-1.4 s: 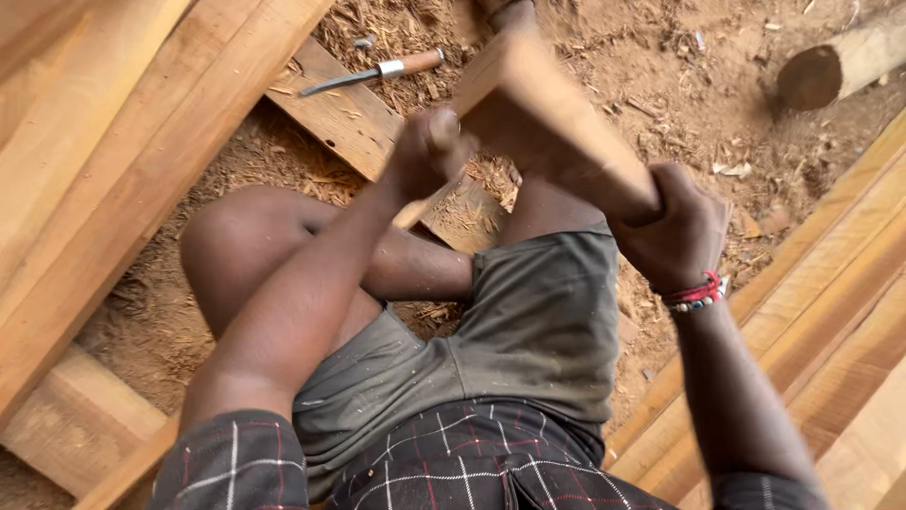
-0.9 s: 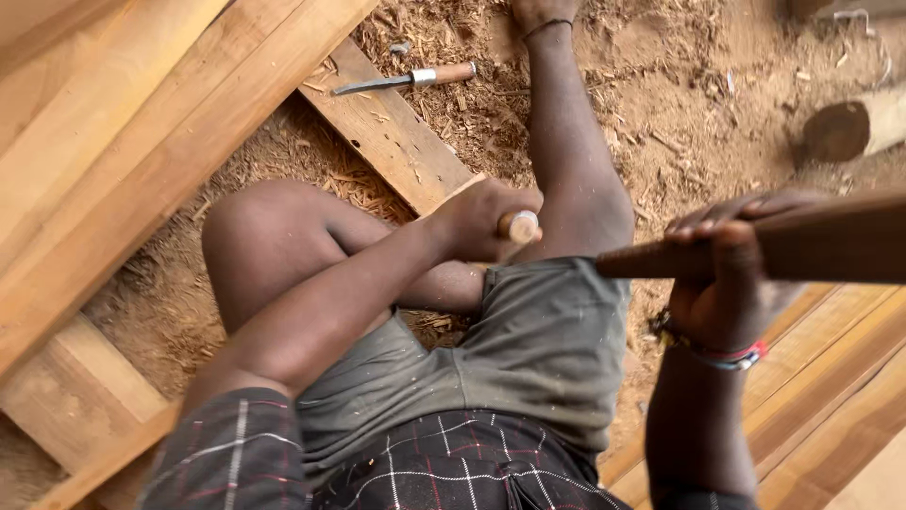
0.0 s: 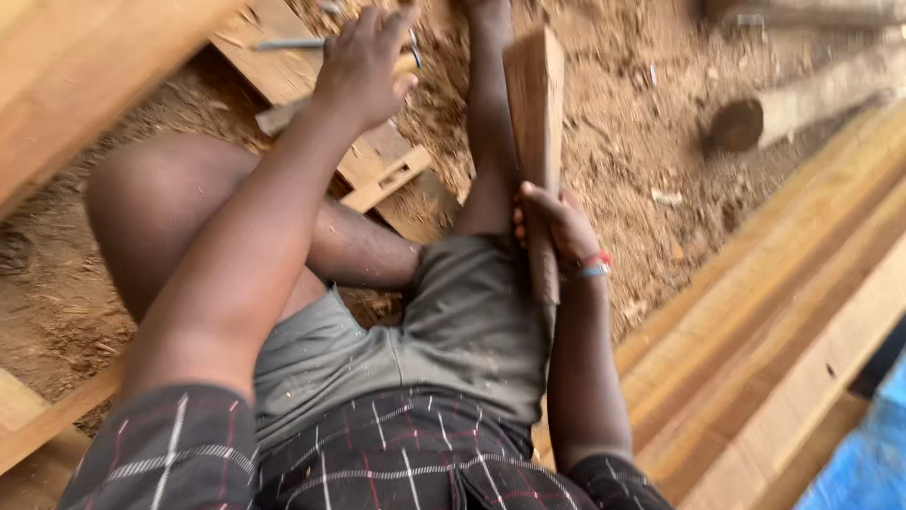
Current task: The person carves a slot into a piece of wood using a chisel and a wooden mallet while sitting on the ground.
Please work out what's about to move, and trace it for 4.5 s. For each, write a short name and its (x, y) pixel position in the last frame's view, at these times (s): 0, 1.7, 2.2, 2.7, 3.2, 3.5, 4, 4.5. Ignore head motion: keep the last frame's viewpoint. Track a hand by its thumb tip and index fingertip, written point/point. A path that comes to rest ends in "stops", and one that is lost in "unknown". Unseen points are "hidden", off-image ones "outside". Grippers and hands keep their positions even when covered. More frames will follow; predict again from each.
wooden mallet: (538, 149) hidden (527, 139) (543, 148) (548, 140) (522, 138) (505, 180) (415, 194)
long slotted wooden strip: (92, 397) outside outside (25, 375) (23, 422) (13, 454) outside outside
left hand: (401, 77)/(410, 14) (125, 325)/(99, 308) (160, 289)/(117, 266) (193, 279)/(151, 270) (168, 342)/(113, 307) (121, 368)/(84, 349) (103, 433)/(67, 407) (121, 423)/(89, 397)

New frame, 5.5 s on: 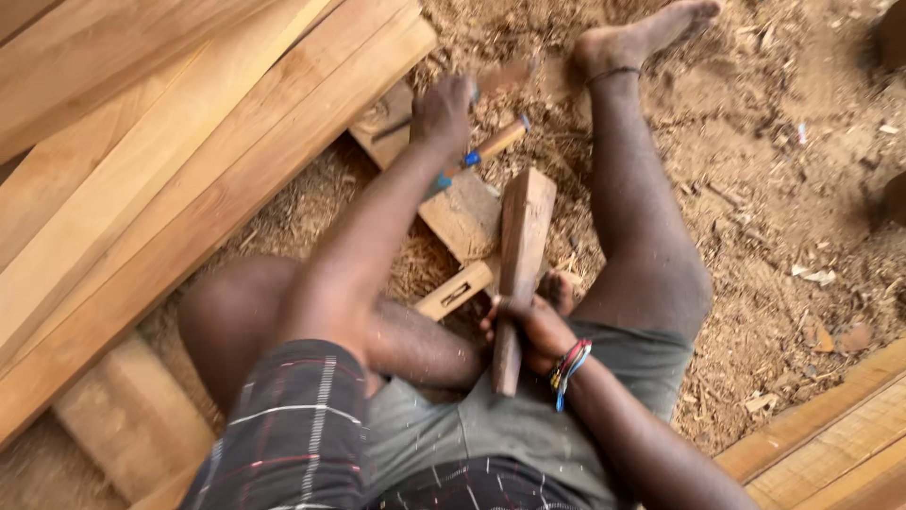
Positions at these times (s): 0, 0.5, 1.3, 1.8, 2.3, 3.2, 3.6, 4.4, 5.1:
wooden mallet: (520, 269) (589, 272) outside (880, 360) (559, 314) outside outside (859, 425) outside
narrow chisel with silver rings: (467, 93) (467, 239) (457, 248) (465, 279) (471, 290) (482, 310) (472, 294) (529, 317) (447, 277)
left hand: (475, 81)/(480, 58) (498, 284)/(477, 278) (495, 275)/(488, 274) (496, 301)/(484, 301) (504, 332)/(498, 328) (517, 303)/(510, 300) (500, 314)/(484, 311) (548, 322)/(540, 315) (486, 300)/(463, 302)
right hand: (496, 295)/(495, 299) (543, 351)/(554, 321) (814, 503)/(817, 481) (713, 372)/(729, 379) (646, 359)/(666, 353) (758, 412)/(759, 419) (769, 504)/(784, 471) (748, 395)/(783, 381) outside/(832, 450)

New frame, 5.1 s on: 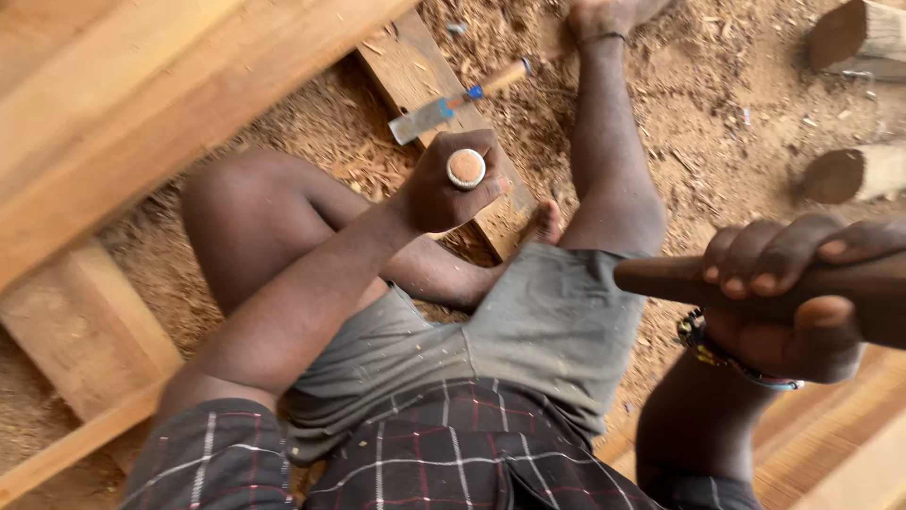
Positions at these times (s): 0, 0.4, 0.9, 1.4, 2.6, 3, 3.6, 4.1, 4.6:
wooden mallet: (842, 290) (545, 211) (539, 220) (594, 207) (558, 203) (532, 225) (540, 203) (550, 187) (768, 372)
narrow chisel with silver rings: (464, 173) (477, 188) (491, 205) (504, 222) (491, 233) (488, 200) (483, 134) (504, 147) (539, 176)
left hand: (505, 186)/(484, 186) (522, 204)/(513, 199) (521, 213)/(519, 208) (530, 217)/(516, 207) (516, 216)/(509, 207) (528, 206)/(523, 197) (516, 154)/(499, 131) (537, 166)/(517, 159) (559, 207)/(545, 203)
right hand: (803, 304)/(806, 260) (593, 237)/(631, 227) (605, 246)/(620, 231) (620, 231)/(641, 225) (600, 250)/(632, 239) (595, 243)/(615, 233) (530, 218)/(529, 225) (528, 225)/(537, 215) (763, 356)/(751, 343)

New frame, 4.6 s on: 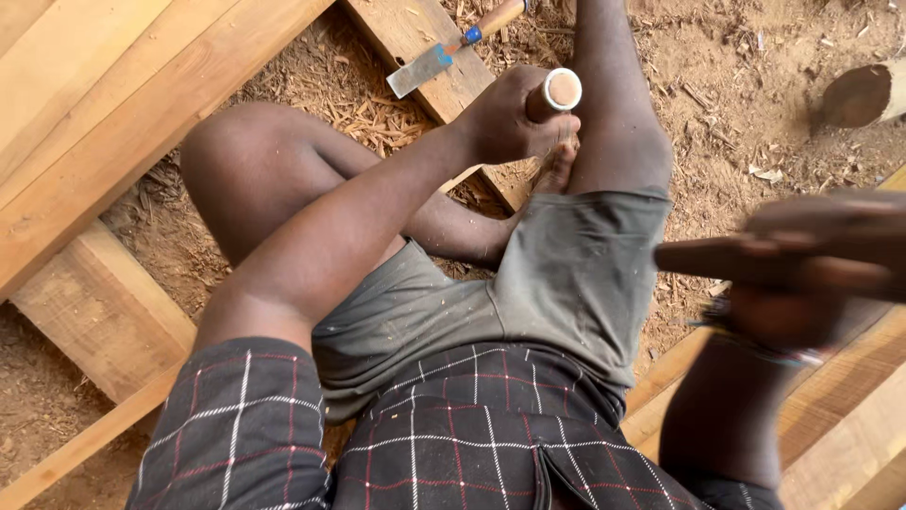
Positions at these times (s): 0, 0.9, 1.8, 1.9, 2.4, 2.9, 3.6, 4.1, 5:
wooden mallet: (814, 266) (613, 137) (571, 134) (638, 107) (588, 121) (572, 123) (718, 204) (775, 149) (538, 132)
narrow chisel with silver rings: (552, 98) (534, 149) (540, 139) (540, 138) (493, 82) (466, 59) (550, 155) (503, 166) (447, 122)
left hand: (576, 130)/(560, 127) (558, 161)/(560, 154) (542, 150)/(564, 132) (547, 155)/(563, 138) (510, 115)/(513, 81) (520, 74)/(489, 69) (566, 172)/(569, 154) (533, 191)/(535, 177) (493, 130)/(468, 116)
right hand: (808, 250)/(793, 240) (685, 183)/(715, 189) (635, 185)/(659, 169) (630, 185)/(660, 160) (560, 185)/(561, 188) (564, 158)/(553, 168) (651, 205)/(658, 204) (655, 170)/(683, 180) (511, 190)/(508, 200)

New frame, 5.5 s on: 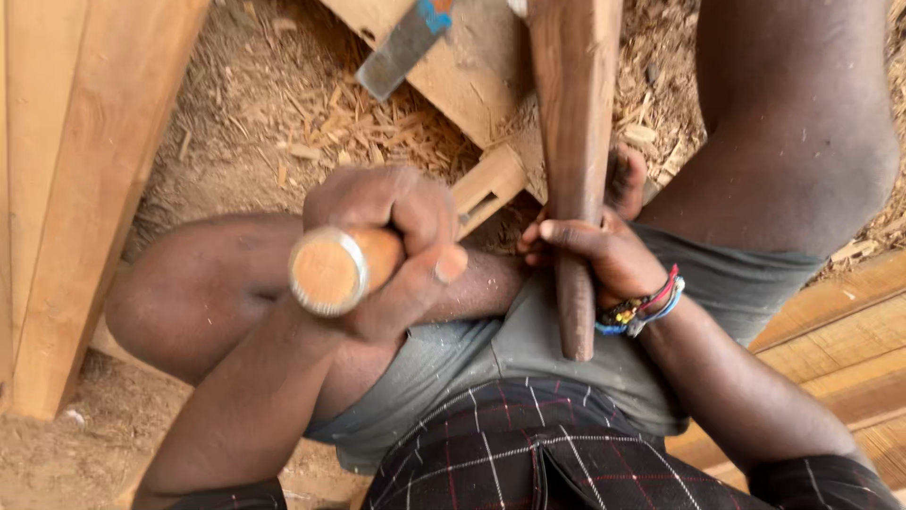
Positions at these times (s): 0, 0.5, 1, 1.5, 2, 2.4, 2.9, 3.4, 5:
wooden mallet: (576, 135) outside outside (551, 254) (689, 142) (626, 163) (625, 212) (790, 339) (690, 171)
narrow chisel with silver rings: (354, 262) (524, 241) (465, 282) (456, 322) (445, 372) (390, 270) (430, 317) (504, 263) (407, 201)
left hand: (456, 248)/(405, 255) (585, 249)/(544, 251) (538, 270)/(501, 273) (520, 261)/(496, 261) (530, 324)/(481, 344) (477, 231)/(435, 248) (520, 275)/(464, 296) (567, 274)/(531, 273) (484, 172)/(459, 182)
right hand: (545, 228)/(535, 227) (852, 355)/(895, 294) (802, 341)/(841, 359) (697, 293)/(721, 274) (618, 221)/(604, 210) (584, 198)/(577, 200) (580, 221)/(586, 212) (669, 357)/(687, 318) (588, 245)/(590, 243)

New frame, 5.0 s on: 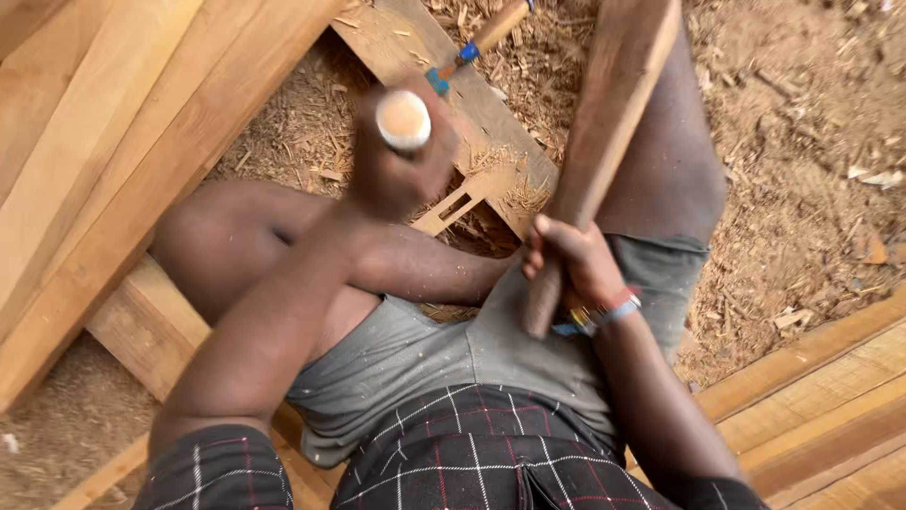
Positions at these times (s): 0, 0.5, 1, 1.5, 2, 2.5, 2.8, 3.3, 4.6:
wooden mallet: (597, 149) (556, 167) (551, 149) stops
wide chisel with blue collar: (456, 65) (456, 65) (486, 30) (452, 254) (484, 350) (467, 324) (434, 349) (439, 310) (497, 319)
narrow chisel with silver rings: (403, 130) (350, 150) (341, 140) stops
left hand: (456, 121)/(439, 126) (354, 135)/(332, 132) (476, 56)/(468, 27) (461, 127)/(459, 106) (509, 188)/(481, 178) (509, 193)/(483, 187) (455, 147)/(443, 148) (490, 155)/(467, 159) (527, 234)/(514, 222)
right hand: (540, 228)/(544, 236) (515, 232)/(544, 202) (453, 313)/(437, 243) (457, 337)/(468, 294) (462, 336)/(461, 312) (558, 325)/(575, 307) (529, 313)/(541, 299) (493, 298)/(498, 276) (457, 323)/(518, 291)

